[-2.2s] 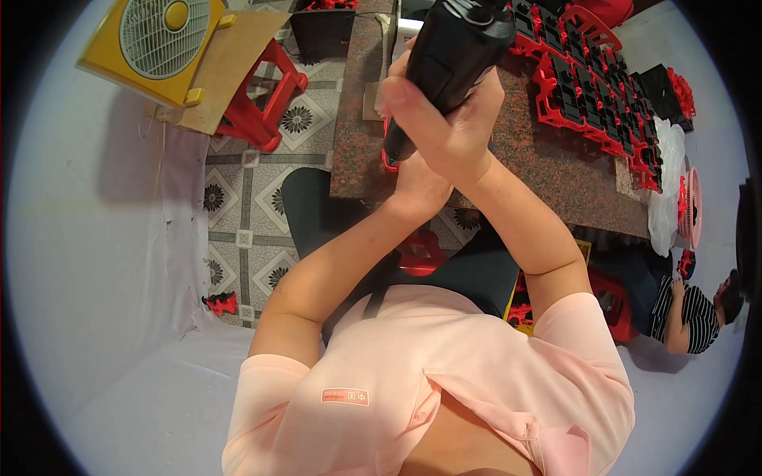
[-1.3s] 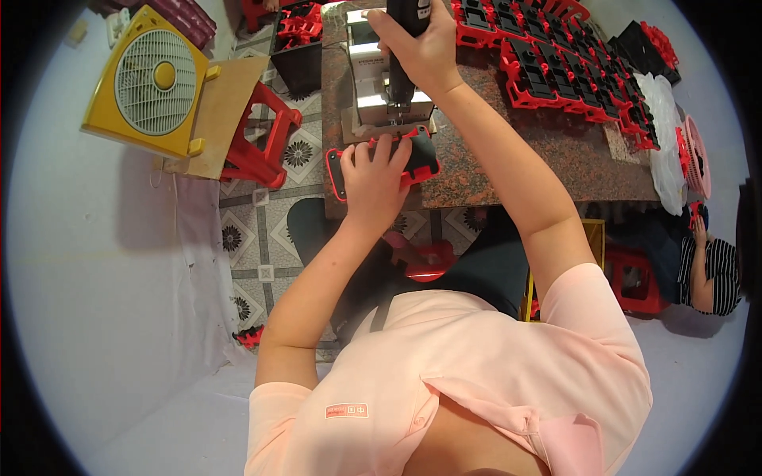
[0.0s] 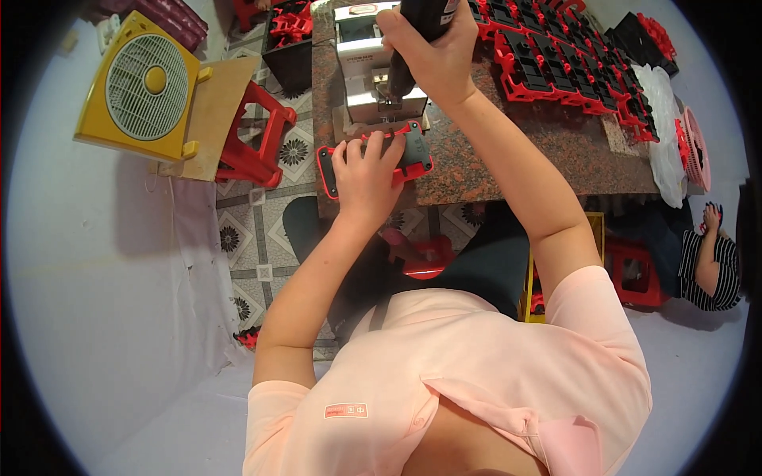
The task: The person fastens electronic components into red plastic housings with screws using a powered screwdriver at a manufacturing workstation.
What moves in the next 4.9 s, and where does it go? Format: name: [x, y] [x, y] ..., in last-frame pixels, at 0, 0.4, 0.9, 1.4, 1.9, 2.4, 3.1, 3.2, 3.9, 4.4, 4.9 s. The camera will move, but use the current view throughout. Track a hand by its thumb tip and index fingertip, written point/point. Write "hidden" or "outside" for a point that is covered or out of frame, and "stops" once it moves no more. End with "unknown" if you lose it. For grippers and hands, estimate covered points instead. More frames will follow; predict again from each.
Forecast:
black powered screwdriver: [417, 36] [394, 38] [496, 85] [456, 80] [423, 64] [425, 76] [448, 89] [450, 87] [649, 180] [678, 287] [640, 185]
red and black plastic housing: [374, 159] [373, 161] [376, 160] [375, 162] [366, 161] [369, 155] [363, 151] [363, 151] [419, 158] hidden hidden
red and black plastic housing: [519, 65] [519, 65] [519, 65] [519, 65] [519, 65] [519, 65] [519, 65] [519, 65] [519, 65] [536, 60] [424, 148]
left hand: [392, 174]/[398, 137] [394, 173]/[399, 136] [394, 170]/[398, 133] [391, 175]/[397, 134] [400, 174]/[391, 131] [430, 161]/[420, 126] [426, 159]/[418, 121] [427, 159]/[415, 121] [446, 188]/[472, 151] [535, 99]/[541, 84] [365, 169]/[393, 154]
right hand: [377, 10]/outside outside [480, 92]/[479, 73] [400, 92]/[426, 64] [377, 97]/[408, 46] [379, 113]/[407, 52] [401, 99]/[430, 49] [394, 104]/[422, 51] [628, 160]/[651, 140] [690, 285]/[699, 270] [627, 169]/[646, 151]

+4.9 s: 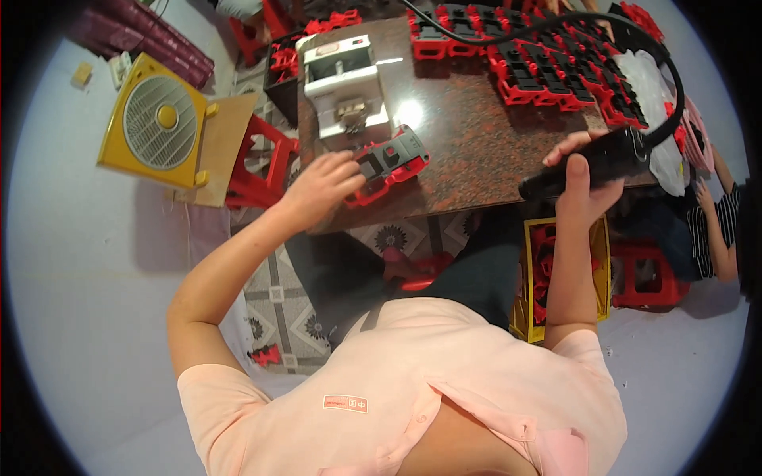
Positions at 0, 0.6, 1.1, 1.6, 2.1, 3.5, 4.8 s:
black powered screwdriver: [589, 164] [522, 139] [349, 71] [327, 85] [313, 94] [313, 113] [333, 81]
red and black plastic housing: [383, 165] [369, 173] [373, 181] [369, 179] [366, 178] [362, 177] [327, 187]
left hand: [340, 189]/[362, 174] [381, 186]/[359, 145] [405, 192]/[408, 157] [410, 188]/[408, 155] [413, 187]/[409, 159] [414, 177]/[402, 151] [370, 194]/[361, 158]
right hand: [569, 150]/[593, 127] [492, 129]/[514, 87] [311, 75]/[342, 51] [293, 72]/[312, 64] [274, 103]/[297, 74] [278, 109]/[296, 89] [303, 56]/[323, 49]

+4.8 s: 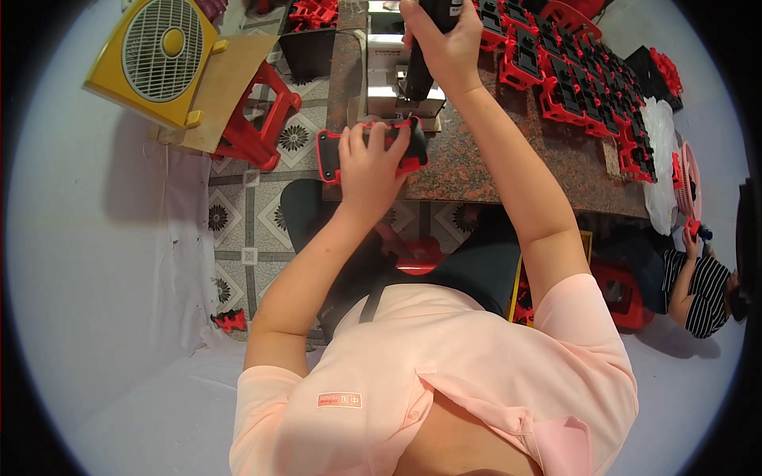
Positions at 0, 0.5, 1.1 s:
black powered screwdriver: [431, 38] [476, 50] [441, 44]
right hand: outside/[430, 2] [462, 16]/[475, 20] [403, 19]/[427, 2]

